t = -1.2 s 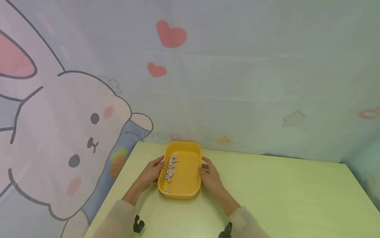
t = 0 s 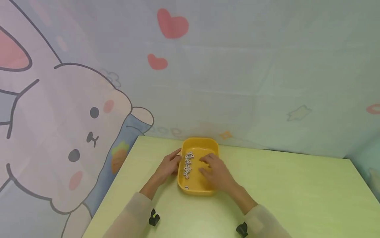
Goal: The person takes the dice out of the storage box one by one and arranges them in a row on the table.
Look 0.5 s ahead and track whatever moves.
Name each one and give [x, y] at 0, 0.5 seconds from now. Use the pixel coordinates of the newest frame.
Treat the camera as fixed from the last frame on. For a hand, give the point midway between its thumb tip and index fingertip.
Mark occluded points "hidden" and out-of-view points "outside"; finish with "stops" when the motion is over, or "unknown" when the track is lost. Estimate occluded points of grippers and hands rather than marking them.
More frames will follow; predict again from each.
right hand: [198, 162] [185, 180]

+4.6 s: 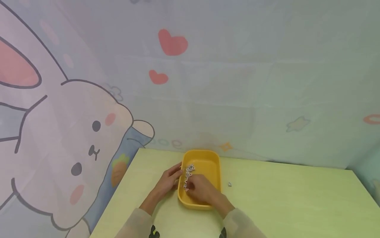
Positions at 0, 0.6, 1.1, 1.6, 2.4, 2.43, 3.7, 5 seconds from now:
small white die: hidden [190, 187] [223, 168] [239, 181] [233, 184] [232, 184] hidden [232, 183]
right hand: [186, 185] [190, 183] [219, 166] [234, 178] [228, 180] [228, 180] [215, 168] [186, 181]

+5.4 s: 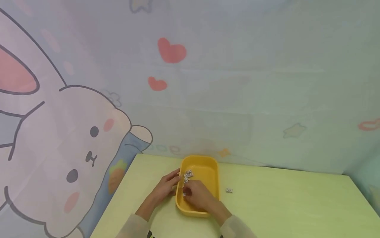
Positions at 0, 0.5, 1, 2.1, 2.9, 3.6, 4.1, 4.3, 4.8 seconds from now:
small white die: [185, 194] [185, 195] [201, 183] [235, 188] stops
right hand: [183, 191] [184, 190] [199, 180] [232, 184] [228, 189] [207, 176] [187, 181] [186, 183] [186, 185]

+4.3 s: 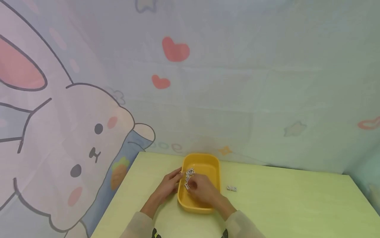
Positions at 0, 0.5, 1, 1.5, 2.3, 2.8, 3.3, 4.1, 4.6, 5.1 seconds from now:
small white die: hidden hidden hidden [185, 193] [227, 178] [239, 194] stops
right hand: [187, 183] [187, 185] [185, 187] [185, 188] [223, 176] [235, 190] [232, 191] [207, 177] [189, 179] [190, 185]

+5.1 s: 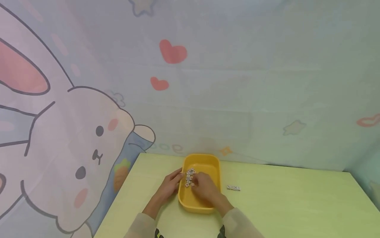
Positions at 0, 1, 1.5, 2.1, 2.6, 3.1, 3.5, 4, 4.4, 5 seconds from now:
small white die: [193, 184] [192, 185] [204, 174] [244, 185] [242, 188] stops
right hand: [192, 181] [192, 181] [202, 172] [239, 181] [237, 185] [236, 185] [233, 180] [198, 174] [187, 178] [187, 183]

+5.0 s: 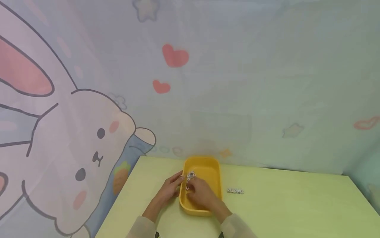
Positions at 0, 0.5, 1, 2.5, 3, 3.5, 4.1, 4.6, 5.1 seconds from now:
small white die: [188, 188] [189, 191] [188, 192] [247, 193] [246, 194] stops
right hand: [187, 186] [188, 188] [187, 187] [242, 189] [239, 191] [238, 190] [228, 180] [201, 173] [189, 178]

